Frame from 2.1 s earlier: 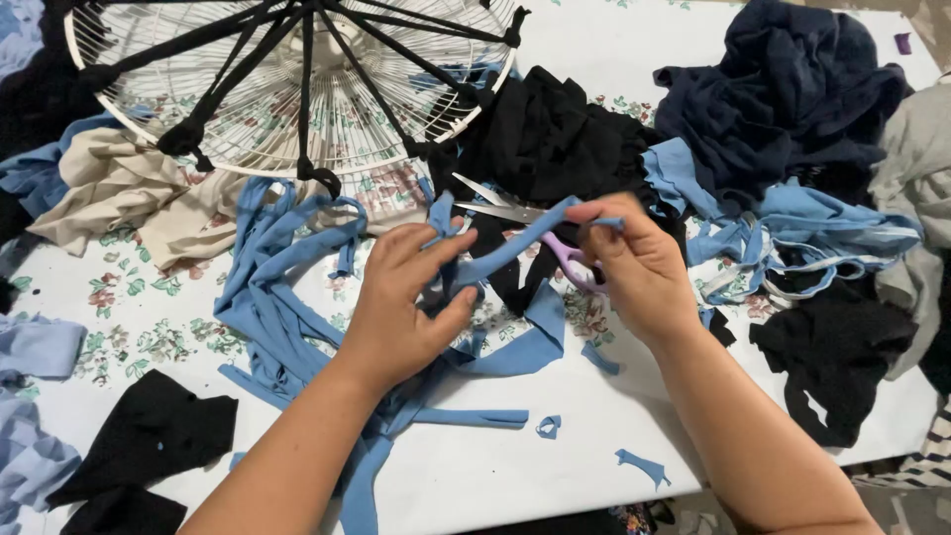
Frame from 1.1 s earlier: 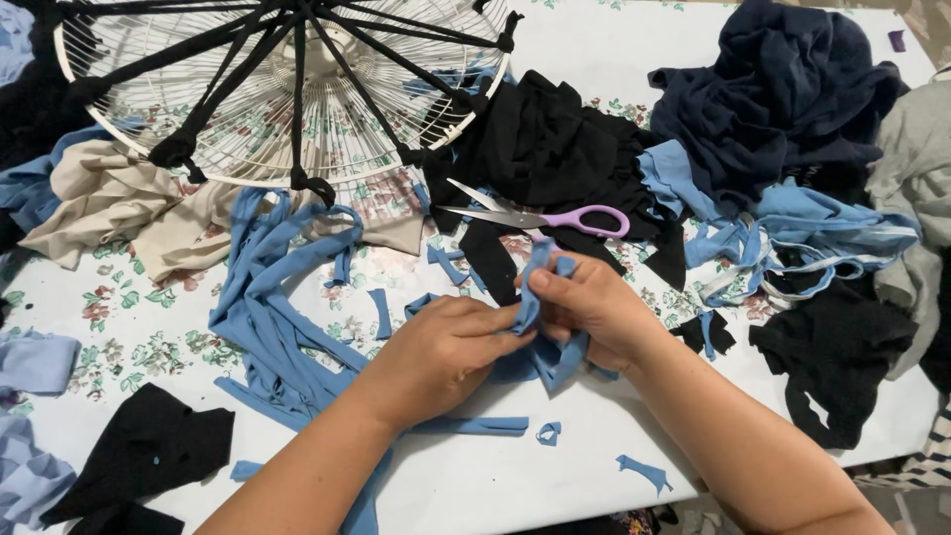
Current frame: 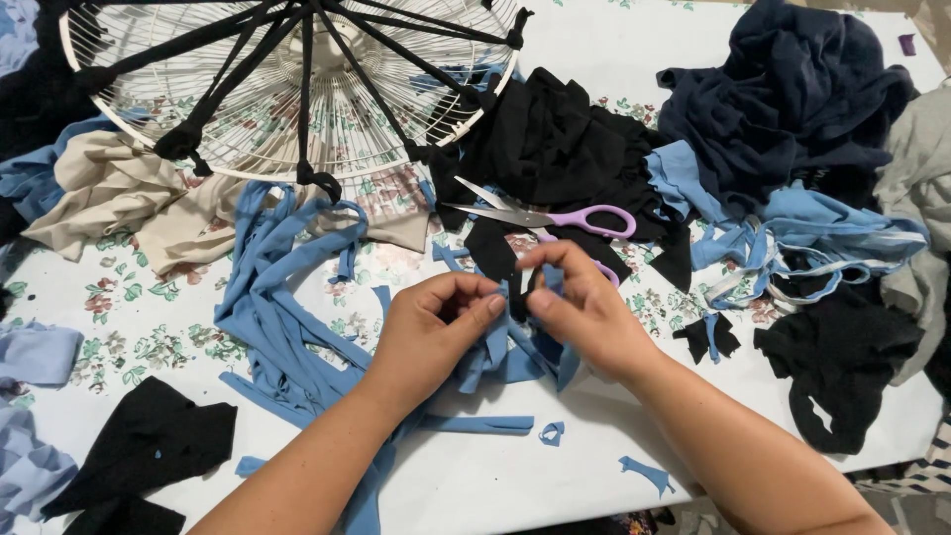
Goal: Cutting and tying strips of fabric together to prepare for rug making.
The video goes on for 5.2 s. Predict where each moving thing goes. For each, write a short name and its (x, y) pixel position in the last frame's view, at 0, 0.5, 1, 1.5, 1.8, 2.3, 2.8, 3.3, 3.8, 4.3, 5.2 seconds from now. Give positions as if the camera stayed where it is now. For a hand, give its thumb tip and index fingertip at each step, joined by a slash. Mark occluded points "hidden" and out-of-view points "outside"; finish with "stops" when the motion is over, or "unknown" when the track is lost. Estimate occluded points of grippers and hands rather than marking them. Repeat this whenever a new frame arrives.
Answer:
blue fabric strip: (544, 345) (545, 342) (533, 346) (524, 349) (528, 350) (525, 350) (526, 346) (523, 346) (524, 350) (537, 308) (525, 270)
left hand: (501, 310)/(499, 300) (491, 298)/(486, 290) (496, 304)/(486, 288) (494, 305)/(480, 291) (484, 294)/(468, 279) (497, 313)/(476, 308) (501, 310)/(491, 292) (492, 307)/(495, 296) (497, 320)/(503, 307) (465, 280)/(464, 269) (485, 310)/(487, 295)
right hand: (536, 297)/(528, 270) (532, 294)/(533, 282) (516, 309)/(510, 288) (512, 315)/(509, 298) (518, 311)/(512, 297) (512, 316)/(521, 310) (519, 302)/(525, 298) (517, 308)/(511, 311) (520, 308)/(521, 301) (563, 253)/(559, 245) (529, 303)/(509, 289)

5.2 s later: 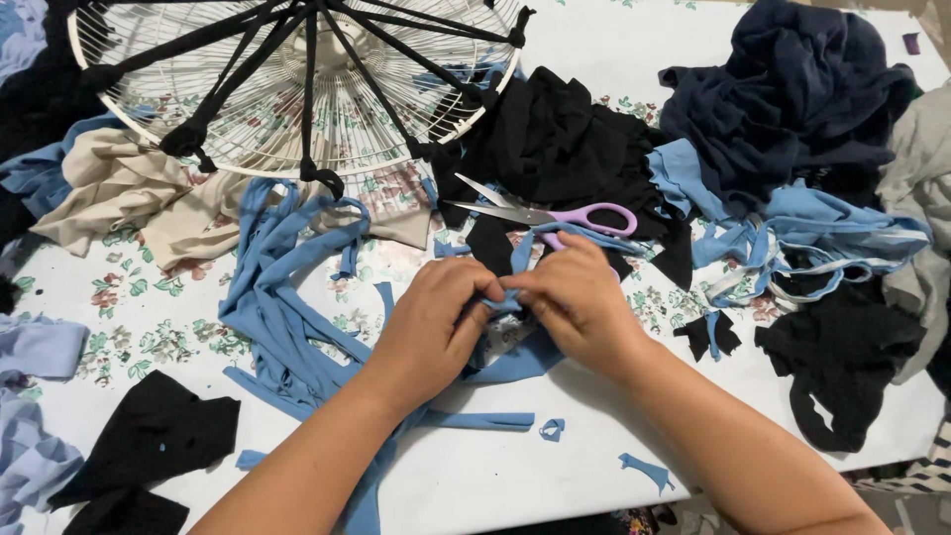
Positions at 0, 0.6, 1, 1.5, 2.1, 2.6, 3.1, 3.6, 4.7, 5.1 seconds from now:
blue fabric strip: (526, 267) (510, 253) (511, 313) (545, 279) (544, 246) (520, 298) (535, 315) (556, 274) (217, 232) (316, 240)
left hand: (486, 307)/(489, 293) (473, 294)/(479, 280) (472, 298)/(471, 287) (530, 361)/(534, 289) (454, 269)/(456, 271) (502, 324)/(494, 280) (515, 334)/(507, 329) (499, 297)/(507, 313) (111, 179)/(104, 146) (393, 239)/(381, 236)
right hand: (530, 300)/(510, 286) (551, 264)/(535, 227) (524, 327)/(535, 335) (518, 332)/(524, 347) (652, 222)/(652, 254) (520, 312)/(523, 312) (550, 299)/(558, 332) (634, 231)/(634, 281) (524, 358)/(486, 326) (576, 244)/(570, 215)

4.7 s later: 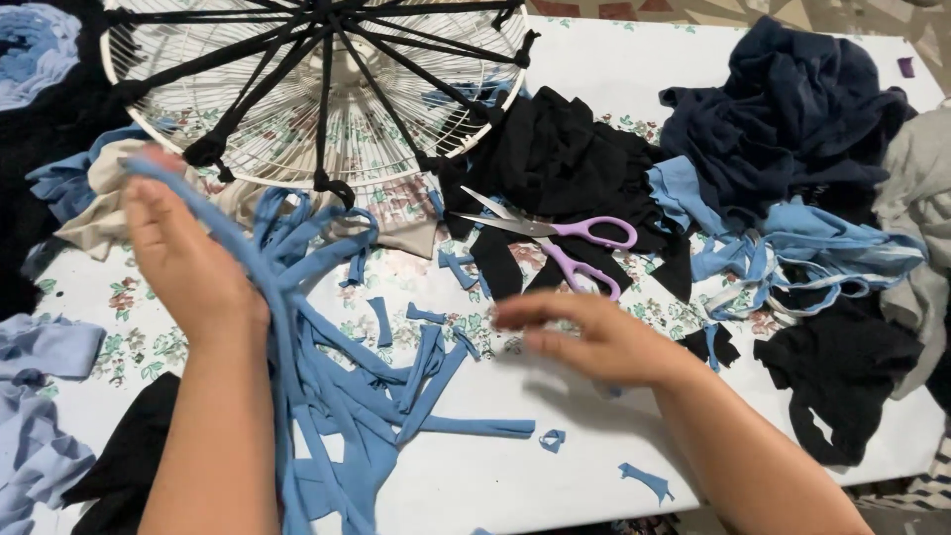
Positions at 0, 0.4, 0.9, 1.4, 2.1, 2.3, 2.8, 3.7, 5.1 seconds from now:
blue fabric strip: (230, 238) (325, 246) (325, 246) (325, 246) hidden hidden hidden hidden hidden
wide blue fabric strip: (679, 192) (679, 192) (674, 194) (522, 307) (492, 246) (494, 243) (464, 262) (522, 314) (463, 263)
left hand: (133, 187)/(128, 155) (399, 246)/(388, 243) (485, 322)/(497, 309) (472, 332)/(491, 305) (393, 232)/(391, 223) (408, 243)/(401, 236) (398, 252)/(374, 219) (481, 335)/(512, 266) (438, 247)/(414, 221)
right hand: (525, 363)/(489, 332) (579, 252)/(573, 224) (648, 202)/(666, 186) (553, 306)/(549, 269) (596, 263)/(583, 266) (587, 252)/(569, 249) (559, 269)/(551, 248) (529, 335)/(527, 293) (582, 278)/(579, 277)

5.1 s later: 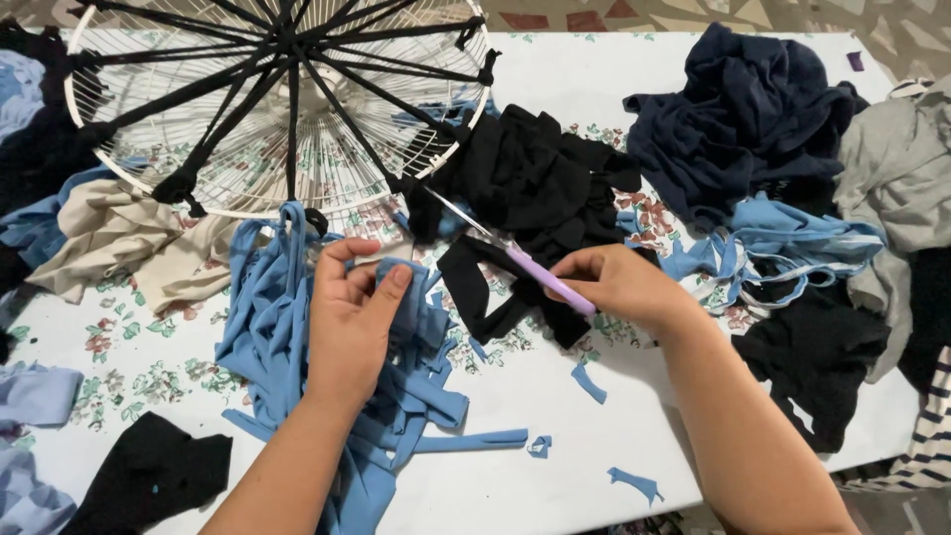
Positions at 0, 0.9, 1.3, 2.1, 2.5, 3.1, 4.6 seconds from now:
purple-handled scissors: (513, 250) (483, 345) (451, 314) (503, 262) (503, 264) (542, 231) (449, 326)
wide blue fabric strip: (413, 297) (446, 355) (434, 338) (459, 340) (462, 350) (472, 317) (380, 285)
left hand: (401, 275)/(376, 251) (459, 318)/(475, 320) (435, 303)/(446, 302) (467, 333)/(457, 284) (477, 344)/(473, 300) (483, 338)/(454, 309) (371, 266)/(355, 226)
right hand: (550, 294)/(548, 291) (539, 395)/(520, 378) (517, 334)/(493, 326) (482, 347)/(489, 296) (486, 332)/(489, 302) (506, 300)/(509, 288) (464, 381)/(480, 376)

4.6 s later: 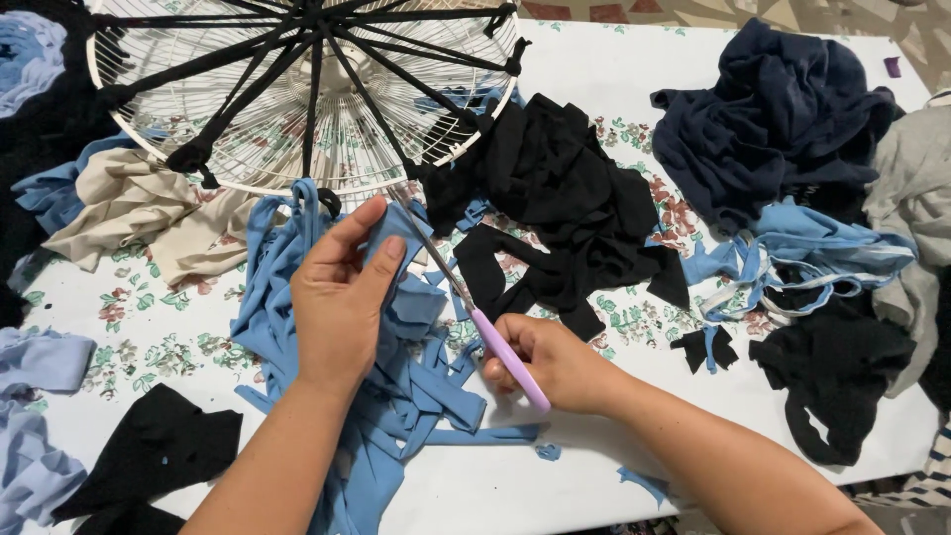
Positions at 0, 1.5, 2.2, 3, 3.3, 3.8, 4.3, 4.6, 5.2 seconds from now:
purple-handled scissors: (474, 312) (514, 303) (528, 307) (534, 314) (529, 297) (494, 297) (477, 314) stops
wide blue fabric strip: (404, 267) (418, 298) (421, 300) (423, 304) (431, 306) (419, 282) (412, 282) stops
left hand: (397, 247)/(382, 206) (415, 273)/(382, 223) (426, 285)/(389, 228) (442, 306)/(415, 236) (439, 295)/(407, 232) (418, 258)/(383, 211) (404, 250)/(370, 218) (403, 248)/(369, 226) (403, 248)/(366, 230)
right hand: (482, 369)/(498, 365) (534, 356)/(556, 338) (550, 350)/(579, 340) (553, 351)/(594, 339) (551, 331)/(566, 332) (501, 351)/(505, 347) (483, 372)/(496, 363) stops

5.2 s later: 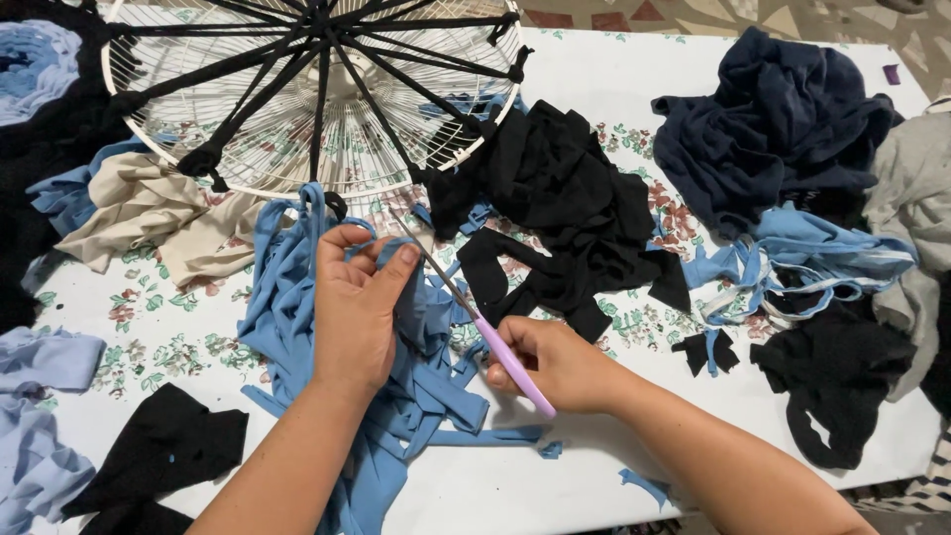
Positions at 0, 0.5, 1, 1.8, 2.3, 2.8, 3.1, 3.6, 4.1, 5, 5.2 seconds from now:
purple-handled scissors: (480, 320) (481, 314) (537, 248) (542, 259) (771, 179) (796, 176) (592, 205) (562, 242) (569, 253) (602, 242) (606, 245)
wide blue fabric strip: (413, 285) (410, 286) (438, 298) (484, 342) (495, 218) (496, 232) (485, 246) (497, 252) (498, 250) (502, 367) (500, 366)
left hand: (406, 253)/(370, 235) (405, 252)/(369, 232) (440, 279)/(409, 248) (514, 355)/(490, 287) (320, 242)/(317, 227) (306, 219)/(312, 202) (472, 332)/(454, 319) (492, 324)/(489, 310) (501, 335)/(493, 321) (516, 354)/(496, 332) (517, 333)/(526, 318)
right hand: (484, 380)/(500, 368) (490, 371)/(505, 368) (536, 297)/(559, 273) (509, 332)/(516, 308) (684, 194)/(698, 194) (705, 191)/(728, 192) (552, 272)/(559, 229) (521, 319)/(520, 273) (517, 324)/(530, 299) (532, 313)/(539, 298) (530, 312)/(538, 293)

